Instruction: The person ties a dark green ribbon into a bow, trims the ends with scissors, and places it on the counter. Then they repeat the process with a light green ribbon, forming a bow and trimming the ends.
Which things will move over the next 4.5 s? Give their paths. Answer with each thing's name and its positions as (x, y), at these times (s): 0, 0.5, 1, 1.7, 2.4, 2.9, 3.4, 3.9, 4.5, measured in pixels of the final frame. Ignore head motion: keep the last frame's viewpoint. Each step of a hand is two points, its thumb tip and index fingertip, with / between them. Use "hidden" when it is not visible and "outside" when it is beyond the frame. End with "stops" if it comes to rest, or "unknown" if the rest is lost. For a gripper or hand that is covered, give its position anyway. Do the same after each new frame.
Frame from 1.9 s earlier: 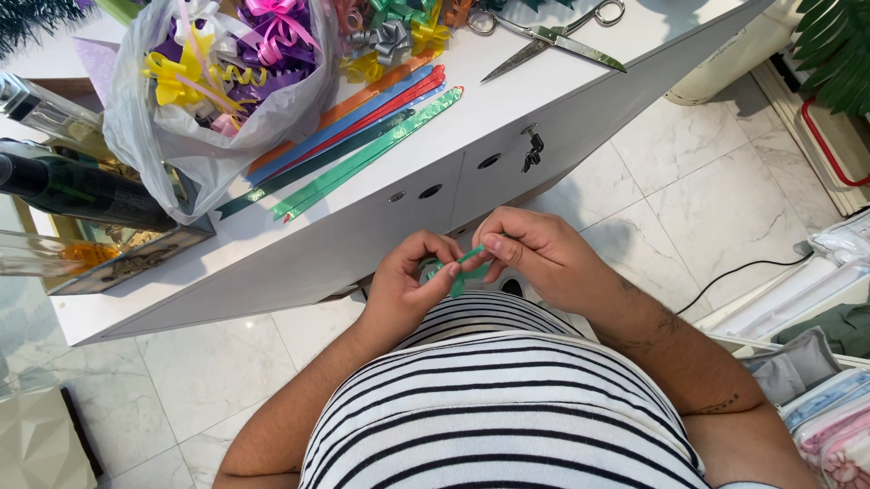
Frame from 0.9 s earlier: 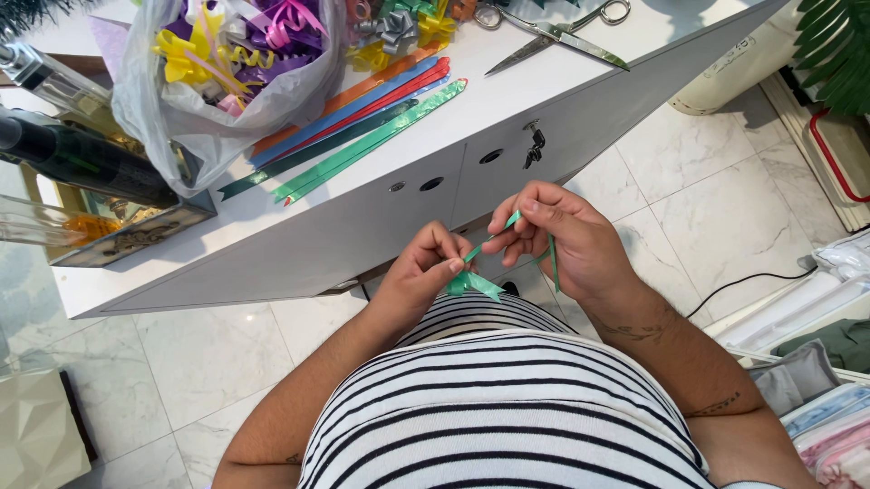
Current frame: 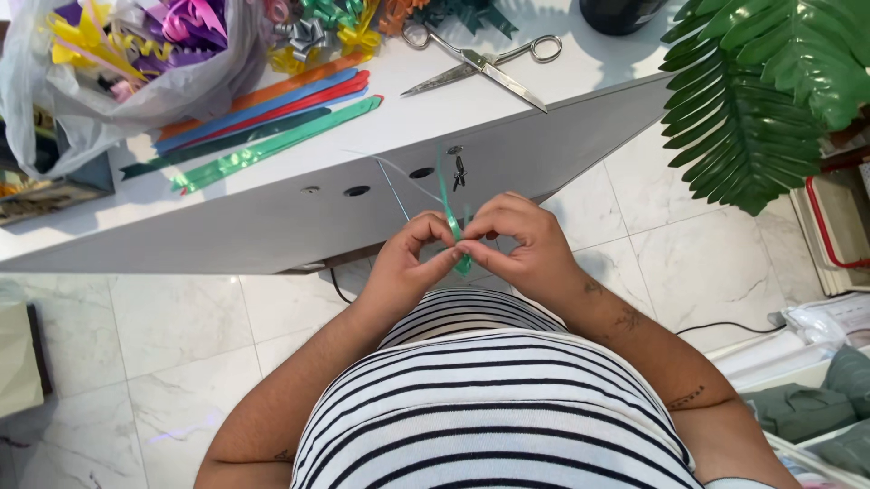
light green ribbon bow: (462, 255) (485, 246) (507, 254) (497, 264) (495, 259) (496, 265) (486, 263) (501, 268) (503, 268)
left hand: (461, 252)/(452, 249) (469, 234)/(471, 234) (489, 238)/(488, 235) (491, 249)/(489, 248) (491, 256)/(487, 244) (492, 264)/(494, 253) (489, 260)/(486, 261) (494, 261)/(496, 261) (502, 258)/(497, 264)
right hand: (461, 242)/(461, 242) (497, 252)/(499, 249) (523, 237)/(520, 238) (502, 255)/(497, 242) (496, 246)/(497, 244) (503, 244)/(501, 245) (502, 248)/(499, 245) (507, 247)/(506, 245) (515, 239)/(512, 237)

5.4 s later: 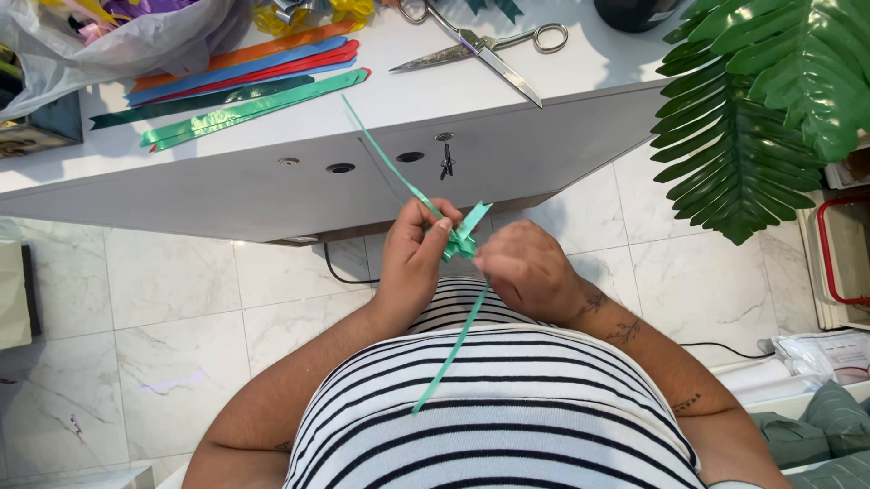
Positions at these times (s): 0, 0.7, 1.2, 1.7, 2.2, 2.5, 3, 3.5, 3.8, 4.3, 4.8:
light green ribbon bow: (459, 242) (461, 238) (456, 234) (463, 231) (455, 227) (447, 236) (417, 206) (377, 207) (338, 202) (328, 208) (315, 216)
left hand: (447, 217)/(452, 227) (452, 228)/(446, 232) (444, 213)/(440, 215) (444, 213)/(439, 218) (444, 232)/(438, 229) (447, 253)/(453, 209) (421, 215)/(408, 205) (378, 236)/(368, 196) (344, 220)/(334, 192) (331, 221)/(341, 192) (320, 222)/(329, 201)
right hand: (479, 264)/(472, 262) (471, 228)/(466, 228) (470, 228)/(468, 229) (475, 238)/(478, 238) (470, 228)/(469, 226) (457, 222)/(455, 221) (431, 221)/(423, 218) (391, 210)/(390, 208) (349, 216)/(337, 212) (315, 224)/(308, 216) (329, 217)/(327, 217)

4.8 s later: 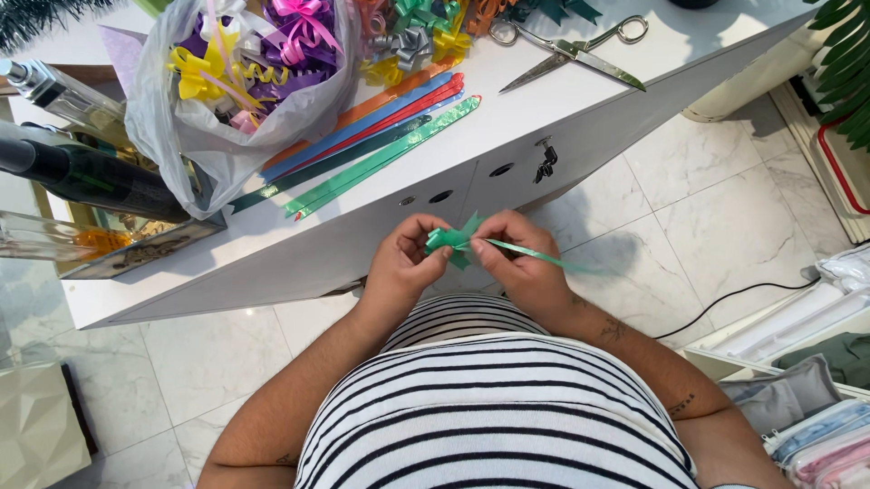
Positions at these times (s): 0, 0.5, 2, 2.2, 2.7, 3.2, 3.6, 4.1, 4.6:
light green ribbon bow: (451, 242) (454, 246) (449, 198) (438, 203) (435, 194) (431, 218) (411, 266) (397, 294) (403, 309)
silver metal scissors: (570, 52) (570, 52) (554, 61) (564, 77) (579, 140) (530, 226) (470, 274) (456, 296) (447, 313)
left hand: (450, 248)/(449, 226) (470, 267)/(457, 232) (453, 205)/(440, 219) (447, 208)/(447, 221) (441, 199)/(443, 192) (438, 222)/(438, 215) (415, 270)/(419, 263) (402, 297)/(401, 303) (408, 314)/(407, 318)
right hand: (478, 237)/(474, 238) (473, 247)/(473, 245) (555, 73)/(559, 58) (574, 93)/(578, 75) (589, 151)/(564, 139) (522, 226)/(511, 226) (443, 276)/(455, 269) (418, 298)/(444, 291) (409, 308)/(433, 311)

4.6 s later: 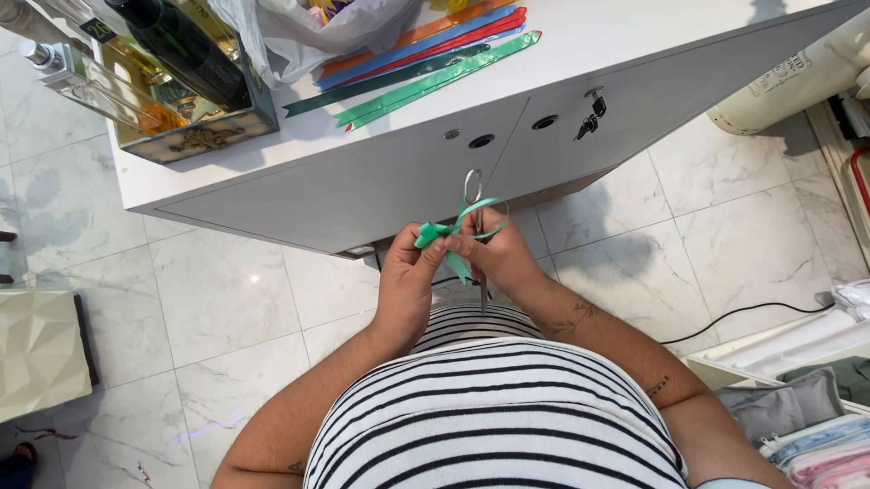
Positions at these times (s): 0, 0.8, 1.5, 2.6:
light green ribbon bow: (438, 235) (449, 231) (409, 219) (415, 169)
silver metal scissors: (480, 244) (500, 252) (524, 244) (736, 145)
left hand: (444, 237)/(442, 242) (456, 232)/(453, 239) (417, 219)/(418, 224) (416, 175)/(415, 176)
right hand: (444, 235)/(464, 246) (492, 223)/(491, 255) (533, 210)/(520, 252) (795, 97)/(732, 146)

